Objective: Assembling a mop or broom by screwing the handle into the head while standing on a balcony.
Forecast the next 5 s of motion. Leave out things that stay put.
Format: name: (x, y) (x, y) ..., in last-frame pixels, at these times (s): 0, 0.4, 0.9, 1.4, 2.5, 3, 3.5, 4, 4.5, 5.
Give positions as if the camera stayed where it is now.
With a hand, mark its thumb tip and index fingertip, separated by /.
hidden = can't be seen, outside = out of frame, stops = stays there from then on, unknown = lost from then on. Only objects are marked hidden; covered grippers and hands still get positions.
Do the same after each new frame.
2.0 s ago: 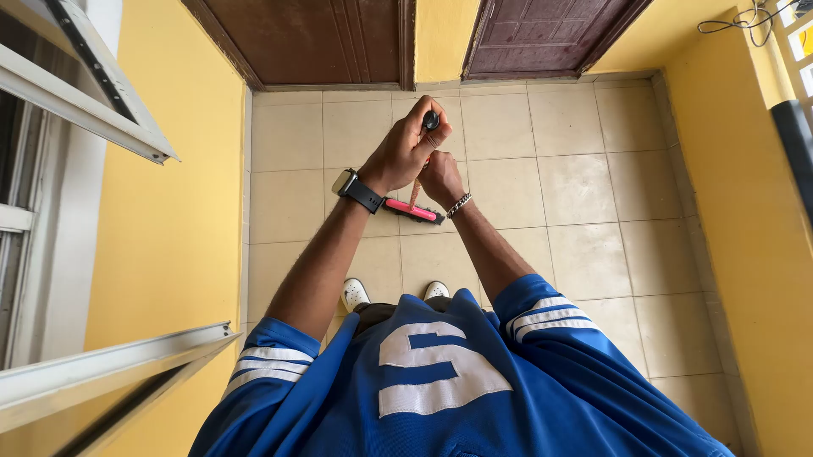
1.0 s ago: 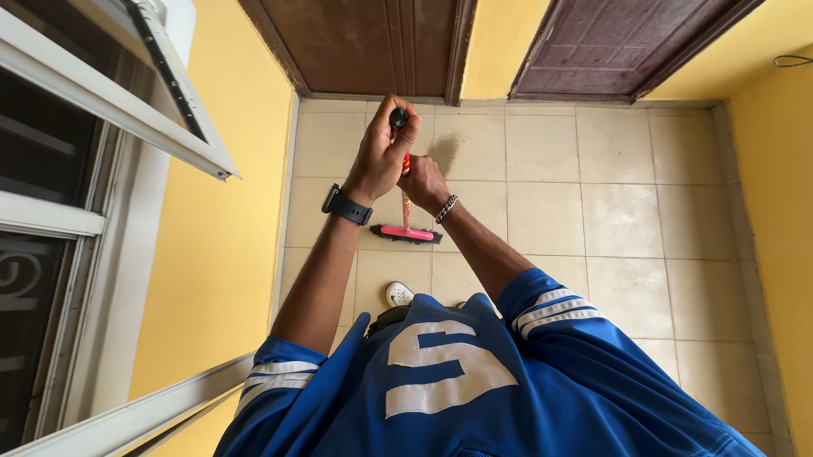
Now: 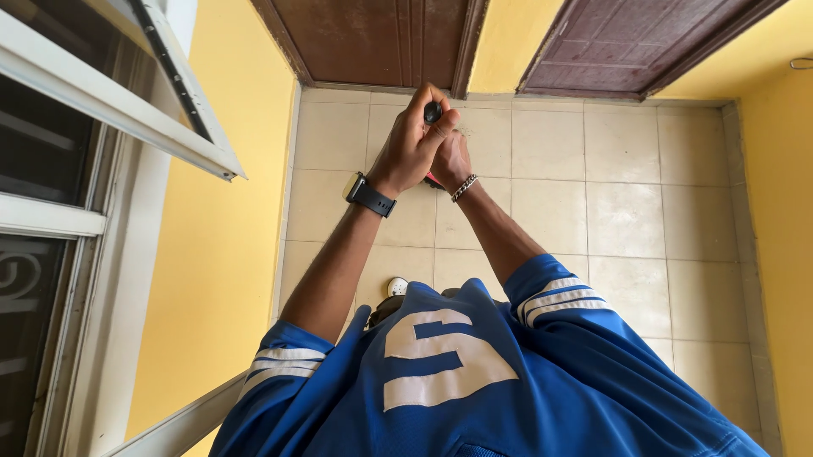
pink broom with red patterned handle: (432, 182) (511, 200) (626, 233) (625, 264) (581, 223) (650, 323) (620, 300) (640, 235) (681, 329) (693, 422)
left hand: (457, 112)/(441, 114) (588, 151)/(554, 150) (710, 213)/(650, 224) (694, 259)/(646, 255) (699, 204)/(641, 198) (723, 315)/(674, 302) (695, 282)/(654, 278) (744, 212)/(690, 208) outside/(758, 329) outside/(754, 432)
right hand: (420, 135)/(421, 135) (511, 161)/(511, 150) (592, 222)/(601, 225) (598, 252)/(595, 265) (565, 217)/(560, 213) (622, 314)/(626, 317) (589, 294)/(593, 301) (603, 234)/(607, 239) (632, 316)/(633, 322) (648, 394)/(654, 398)

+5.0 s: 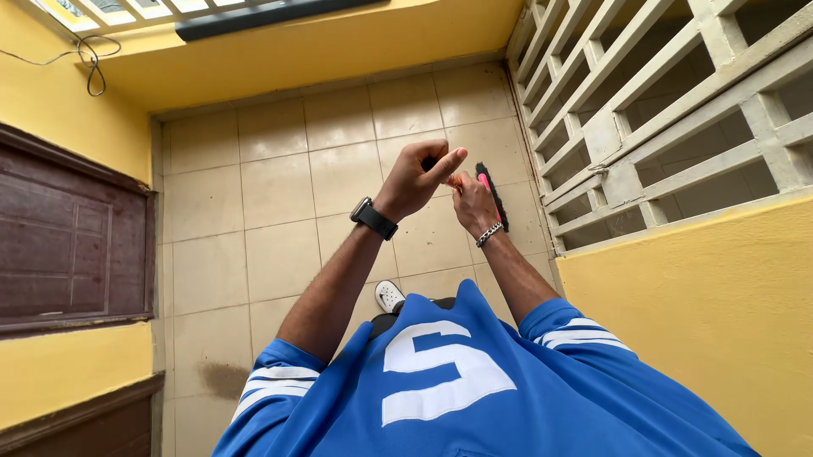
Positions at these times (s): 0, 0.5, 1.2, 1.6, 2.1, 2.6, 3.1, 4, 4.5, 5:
pink broom with red patterned handle: (456, 182) (509, 151) (541, 101) (542, 92) (514, 81) (478, 68) (482, 29) (476, 10) (428, 30) (370, 34)
left hand: (461, 154)/(433, 175) (517, 123)/(494, 144) (557, 46)/(533, 72) (554, 32)/(534, 61) (522, 28)/(501, 55) (473, 3)/(458, 34) outside outside outside outside
right hand: (453, 187)/(456, 182) (501, 159)/(503, 154) (525, 119)/(528, 109) (529, 109)/(530, 103) (505, 99)/(507, 92) (476, 89)/(477, 84) (480, 52)/(482, 52) (480, 40)/(477, 33) (431, 59)/(427, 52) (369, 64)/(368, 60)

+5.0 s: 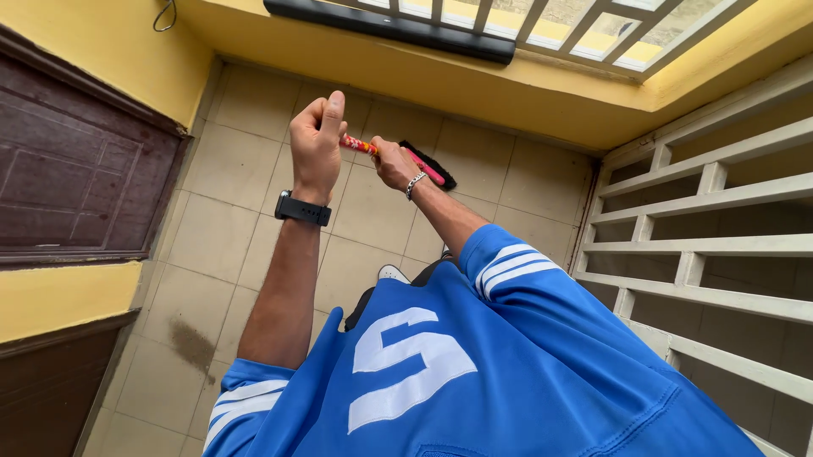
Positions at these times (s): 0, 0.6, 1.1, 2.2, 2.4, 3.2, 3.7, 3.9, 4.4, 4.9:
pink broom with red patterned handle: (372, 150) (456, 156) (518, 191) (403, 220) (383, 192) (294, 237) (173, 279) (186, 265) (307, 233) (315, 240)
left hand: (334, 94)/(325, 132) (463, 116)/(438, 147) (513, 153)/(488, 180) (402, 149)/(383, 185) (378, 155)/(365, 191) (206, 216)/(202, 246) (37, 273)/(50, 304) (58, 264)/(71, 293) (254, 236)/(253, 229) (253, 242)/(258, 253)
right hand: (375, 157)/(375, 153) (458, 161)/(462, 158) (510, 194)/(515, 188) (397, 204)/(391, 199) (386, 196)/(388, 189) (317, 234)/(322, 235) (213, 269)/(214, 266) (227, 254)/(226, 251) (331, 228)/(329, 225) (340, 236)/(340, 234)

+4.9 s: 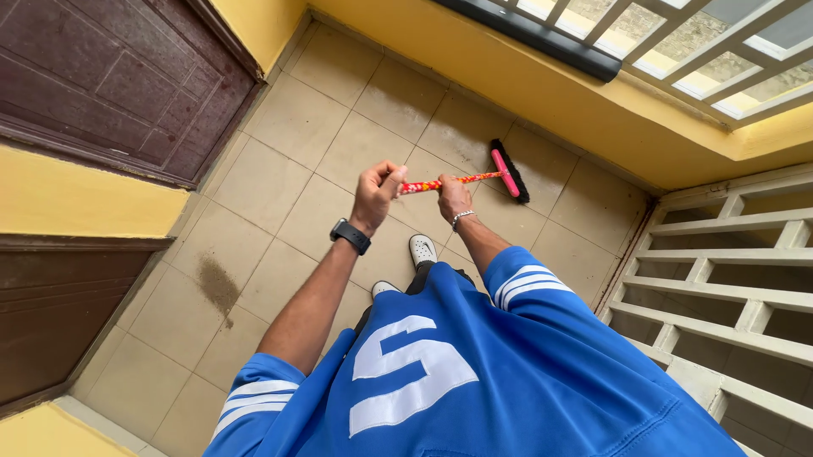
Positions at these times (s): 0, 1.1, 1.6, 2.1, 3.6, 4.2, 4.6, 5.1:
pink broom with red patterned handle: (436, 185) (364, 191) (346, 209) (239, 267) (237, 280) (399, 178) (432, 172) (372, 158)
left hand: (403, 170)/(402, 183) (313, 185)/(317, 190) (290, 197)/(295, 189) (164, 263)/(164, 253) (172, 287)/(180, 277) (340, 168)/(337, 156) (393, 150)/(395, 146) (321, 153)/(323, 155)
right hand: (442, 188)/(442, 187) (372, 191)/(373, 187) (360, 208)/(359, 203) (262, 264)/(262, 259) (264, 266)/(256, 259) (411, 177)/(411, 175) (443, 179)/(442, 175) (383, 162)/(383, 159)

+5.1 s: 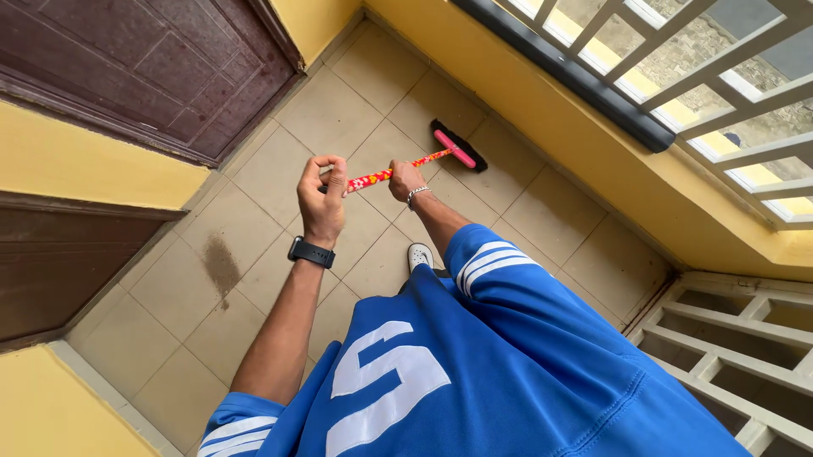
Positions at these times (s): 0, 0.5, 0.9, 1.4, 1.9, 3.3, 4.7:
pink broom with red patterned handle: (386, 174) (340, 188) (432, 164) (473, 179) (389, 206) (332, 259) (284, 277)
left hand: (342, 165)/(342, 166) (282, 164)/(283, 168) (393, 136)/(392, 136) (453, 149)/(451, 152) (328, 188)/(332, 192) (246, 263)/(257, 261) (184, 291)/(208, 298)
right hand: (394, 177)/(395, 174) (344, 194)/(344, 188) (432, 168)/(434, 164) (469, 186)/(472, 182) (395, 209)/(397, 204) (349, 247)/(356, 239) (311, 258)/(315, 248)

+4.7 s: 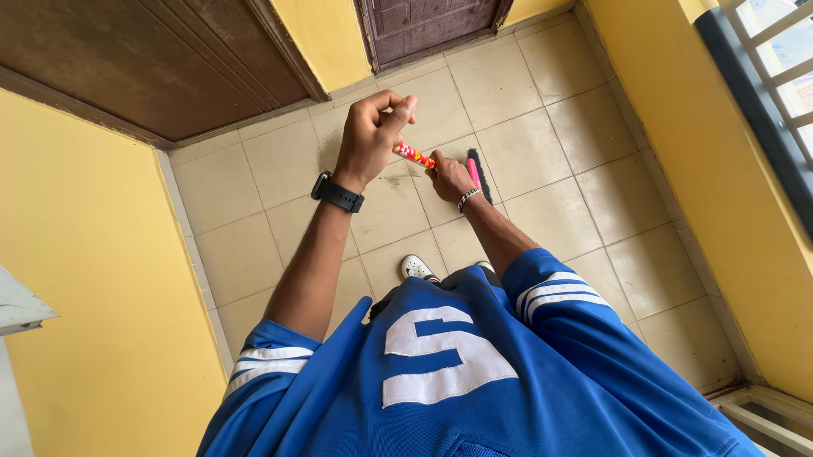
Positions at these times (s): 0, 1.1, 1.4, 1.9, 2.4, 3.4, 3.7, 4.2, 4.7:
pink broom with red patterned handle: (428, 163) (394, 141) (447, 152) (471, 181) (455, 185) (520, 120) (541, 135) (546, 146) (504, 160)
left hand: (412, 102)/(408, 126) (414, 63)/(393, 37) (510, 55)/(497, 49) (539, 105)/(530, 96) (512, 120)/(516, 104) (530, 118)/(533, 109) (557, 120)/(555, 115) (566, 123)/(547, 142) (508, 141)/(496, 160)
right hand: (426, 169)/(433, 163) (386, 146)/(390, 135) (428, 148)/(436, 132) (467, 163)/(463, 162) (453, 164)/(452, 167) (509, 127)/(514, 120) (520, 144)/(528, 141) (527, 153)/(533, 145) (491, 166)/(500, 157)

